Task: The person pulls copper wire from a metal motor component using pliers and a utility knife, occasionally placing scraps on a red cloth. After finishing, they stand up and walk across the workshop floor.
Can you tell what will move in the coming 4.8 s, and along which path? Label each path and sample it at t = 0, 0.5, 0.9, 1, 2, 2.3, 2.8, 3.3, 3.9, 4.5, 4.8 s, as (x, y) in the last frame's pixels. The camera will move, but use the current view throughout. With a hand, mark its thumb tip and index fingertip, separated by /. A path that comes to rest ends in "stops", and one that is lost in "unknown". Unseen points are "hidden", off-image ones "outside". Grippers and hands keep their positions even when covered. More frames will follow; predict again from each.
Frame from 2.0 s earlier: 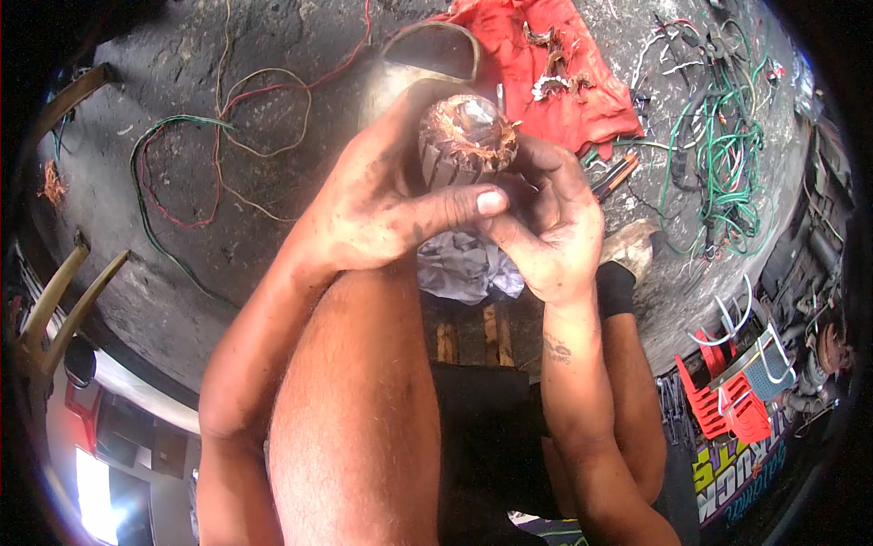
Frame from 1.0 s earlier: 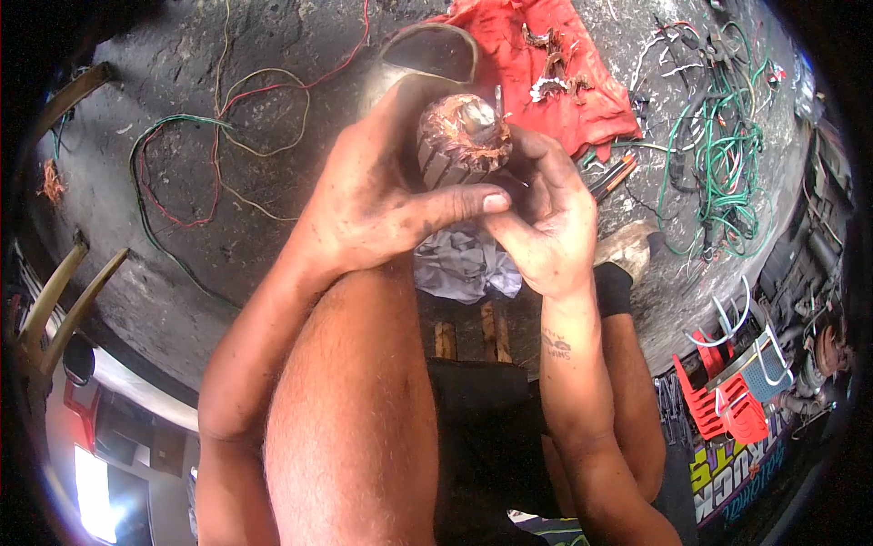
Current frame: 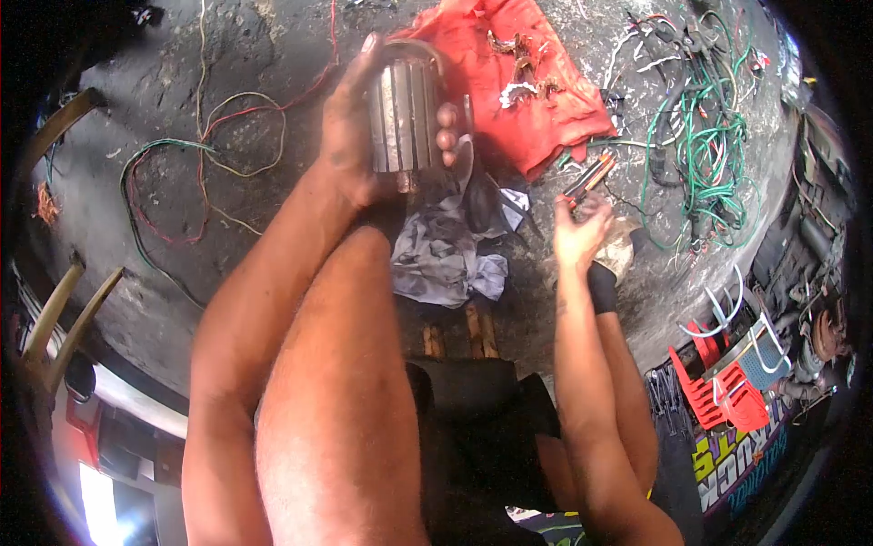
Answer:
slotted metal motor armature: (405, 117) (404, 127) (427, 155) (427, 156) (462, 158) (466, 163) (467, 187) (467, 183) (458, 172) (442, 180) (449, 181)
steel pliers: (513, 206) (505, 204) (536, 261) (536, 257) (549, 192) (549, 198) (557, 198) (583, 220) (532, 226) (552, 190) (564, 177)
left hand: (361, 34)/(446, 72) (347, 42)/(441, 81) (371, 56)/(469, 120) (373, 59)/(469, 123) (468, 97)/(484, 111) (488, 116)/(483, 116) (501, 139)/(487, 136) (492, 138)/(491, 130) (474, 113)/(482, 102) (467, 95)/(486, 149) (489, 102)/(493, 152)
right hand: (555, 196)/(587, 191) (520, 232)/(533, 204) (525, 301)/(534, 293) (525, 305)/(532, 296) (608, 300)/(597, 234) (625, 293)/(613, 229) (650, 239)/(634, 198) (622, 255)/(603, 219) (556, 285)/(549, 272) (625, 251)/(600, 209) (656, 247)/(624, 191)

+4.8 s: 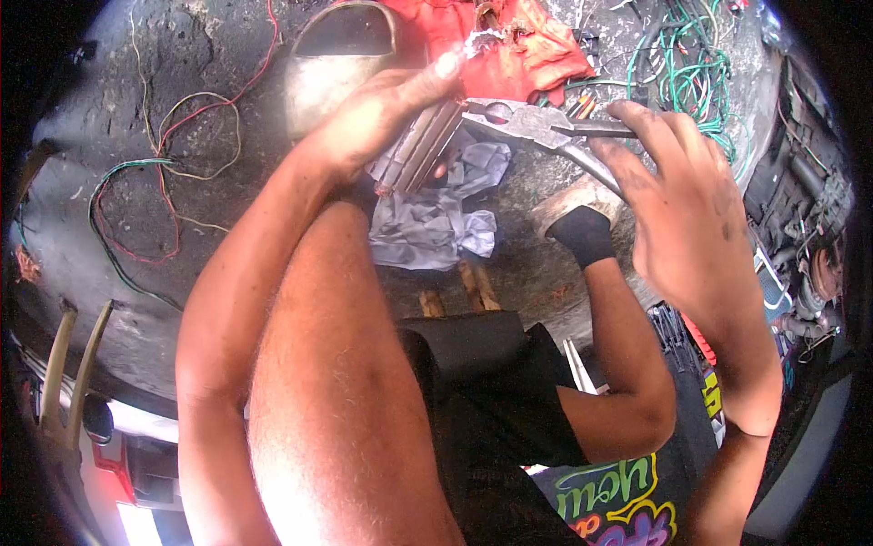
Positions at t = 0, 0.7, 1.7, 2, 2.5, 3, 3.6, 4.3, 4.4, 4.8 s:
slotted metal motor armature: (419, 145) (382, 95) (370, 97) (380, 107) (157, 220) (114, 52) (79, 156) (353, 53) (377, 56) (154, 68)
steel pliers: (552, 130) (568, 141) (617, 141) (646, 171) (735, 262) (588, 273) (549, 337) (534, 285) (542, 293) (620, 354)
tuft of copper wire: hidden hidden hidden hidden hidden (449, 177) (458, 282) (516, 256) (521, 254) (540, 245)
left hand: (451, 53)/(463, 106) (454, 183)/(422, 50) (465, 223)/(419, 32) (524, 281)/(471, 90) (117, 215)/(161, 135) unknown
right hand: (655, 194)/(615, 135) (684, 202)/(667, 164) (745, 220)/(740, 165) (755, 248)/(773, 232) (739, 314)/(750, 306) (654, 347)/(617, 307) (611, 432)/(553, 395) (560, 411)/(587, 382) (566, 406)/(588, 383) (647, 415)/(654, 407)

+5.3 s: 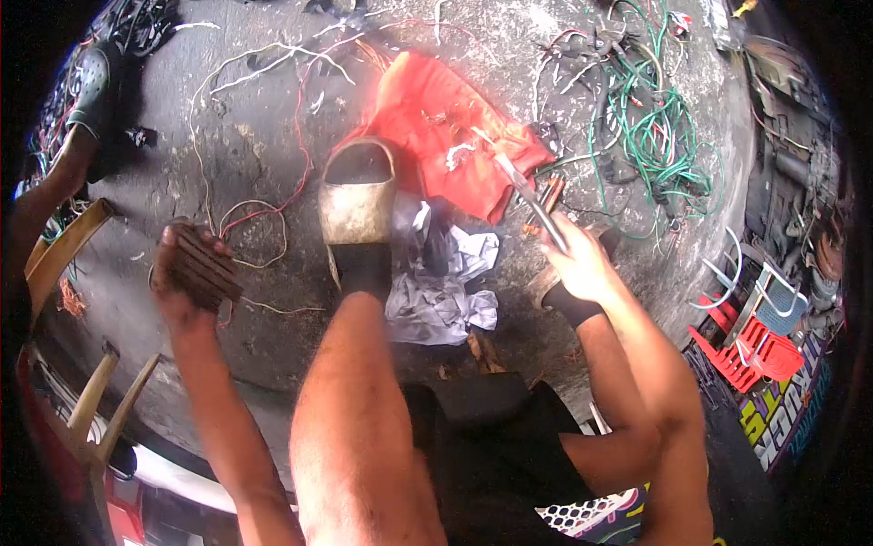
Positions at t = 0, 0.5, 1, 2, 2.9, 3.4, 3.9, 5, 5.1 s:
slotted metal motor armature: (205, 266) (212, 286) (237, 287) (307, 283) (233, 234) (242, 271) (280, 268) (284, 302) (285, 309)
steel pliers: (528, 195) (494, 187) (499, 235) (457, 347) (530, 345) (522, 195) (507, 225) (431, 368) (432, 368)
left hand: (161, 232)/(184, 221) (180, 248)/(201, 242) (199, 249)/(225, 243) (188, 219)/(346, 216) (173, 190)/(237, 178) (182, 220)/(233, 213) (204, 218)/(268, 211) (212, 318)/(303, 229) (223, 332)/(301, 235)
right hand: (547, 246)/(549, 236) (507, 236)/(493, 211) (511, 277)/(497, 253) (502, 433)/(481, 405) (558, 413)/(558, 382) (534, 242)/(531, 220) (538, 289)/(499, 234) (535, 457)/(474, 440) (537, 456)/(479, 439)

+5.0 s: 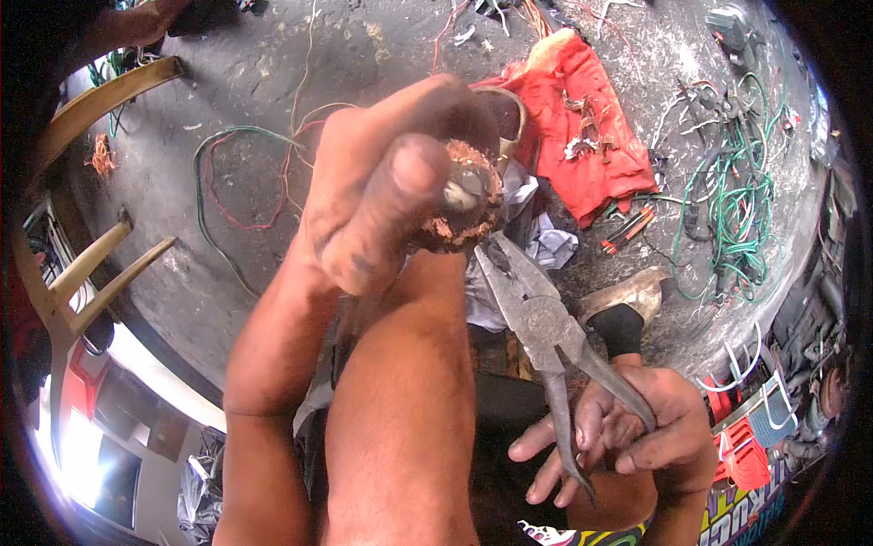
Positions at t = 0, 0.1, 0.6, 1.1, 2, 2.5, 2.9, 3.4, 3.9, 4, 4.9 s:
slotted metal motor armature: (457, 205) (463, 213) (452, 237) (468, 214) (460, 182) (475, 199) (462, 171) (444, 113) (227, 94) (249, 104) (464, 139)
steel pliers: (557, 348) (556, 348) (556, 365) (559, 343) (566, 332) (577, 318) (553, 243) (546, 265) (639, 320) (627, 263) (544, 281)
copper wire strand: hidden hidden hidden (506, 242) (496, 221) (506, 153) (509, 125) (496, 149) (491, 163) (490, 166) (480, 191)
left hand: (411, 160)/(474, 137) (441, 190)/(474, 141) (487, 356)/(446, 180) (443, 98)/(507, 158) (477, 55)/(485, 107) (530, 143)/(522, 110) (394, 21)/(471, 45) (395, 16)/(465, 49) (228, 58)/(248, 53) (212, 55)/(258, 49) (431, 23)/(504, 68)
right hand: (634, 469)/(582, 440) (637, 467)/(585, 440) (607, 461)/(593, 433) (570, 434)/(576, 415) (592, 442)/(572, 402) (610, 419)/(582, 376) (528, 333)/(537, 322) (536, 331)/(541, 325) (620, 356)/(626, 355) (615, 308)/(622, 304) (588, 365)/(556, 313)

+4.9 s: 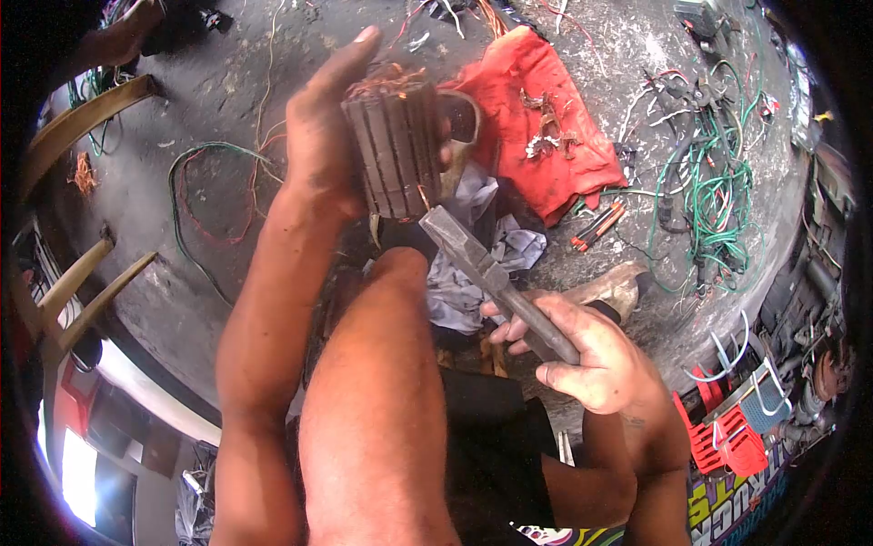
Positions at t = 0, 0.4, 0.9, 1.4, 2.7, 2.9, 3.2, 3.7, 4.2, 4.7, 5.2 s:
slotted metal motor armature: (398, 147) (406, 145) (197, 123) (292, 163) (304, 166) (300, 171) (300, 178) (307, 179) (304, 183) (314, 189) (295, 183)
steel pliers: (494, 283) (497, 269) (601, 270) (586, 178) (506, 145) (491, 112) (490, 126) (517, 90) (512, 64) (564, 82) (469, 81)
copper wire strand: (424, 197) (441, 179) hidden hidden hidden hidden hidden hidden hidden hidden hidden
left hand: (361, 36)/(435, 73) (370, 37)/(440, 76) (179, 81)/(215, 68) (258, 94)/(297, 110) (266, 93)/(312, 113) (263, 97)/(307, 115) (263, 105)/(312, 122) (270, 102)/(323, 123) (266, 110)/(316, 131) (277, 114)/(331, 135) (256, 106)/(310, 128)
right hand: (546, 367)/(506, 315) (508, 345)/(508, 328) (592, 326)/(596, 317) (604, 232)/(592, 200) (492, 187)/(513, 181) (479, 141)/(500, 139) (480, 154)/(495, 157) (508, 133)/(526, 129) (527, 107)/(536, 96) (556, 127)/(573, 116) (486, 102)/(491, 95)

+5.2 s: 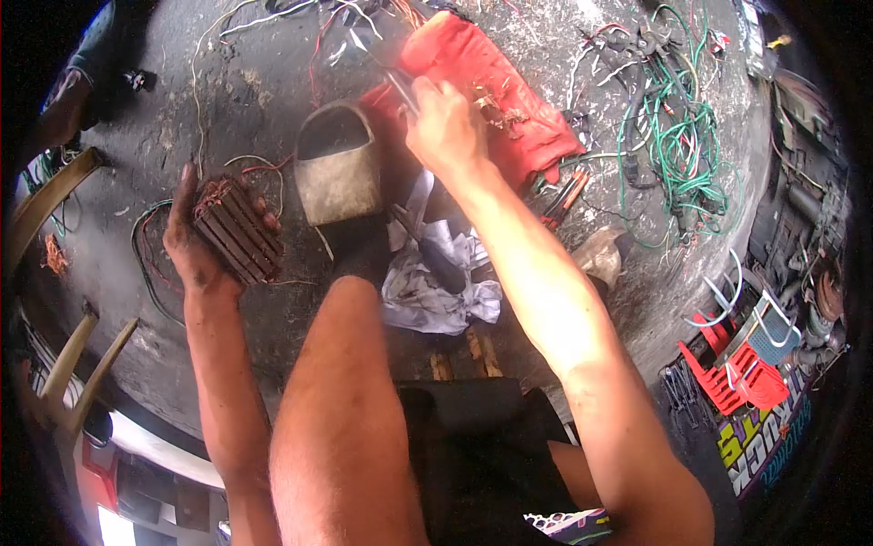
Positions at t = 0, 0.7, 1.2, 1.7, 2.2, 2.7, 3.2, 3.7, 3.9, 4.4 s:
slotted metal motor armature: (237, 232) (256, 237) (301, 230) (308, 260) (353, 268) (267, 272) (227, 229) (224, 250) (234, 252) (260, 252)
steel pliers: (396, 82) (469, 53) (457, 305) (461, 309) (438, 297) (611, 319) (564, 179) (538, 181) (550, 196) (479, 299)
left hand: (184, 165)/(240, 173) (190, 166)/(253, 168) (231, 132)/(323, 163) (299, 181)/(327, 197) (326, 180)/(362, 201) (182, 197)/(252, 174) (147, 184)/(206, 151) (150, 201)/(212, 172) (163, 196)/(227, 171) (187, 185)/(253, 178)
right hand: (417, 100)/(422, 91) (469, 109)/(474, 88) (552, 392)/(473, 365) (547, 382)/(504, 365) (451, 391)/(463, 378) (636, 356)/(632, 339) (574, 238)/(579, 224) (552, 231)/(541, 205) (565, 249)/(553, 221) (517, 371)/(501, 348)

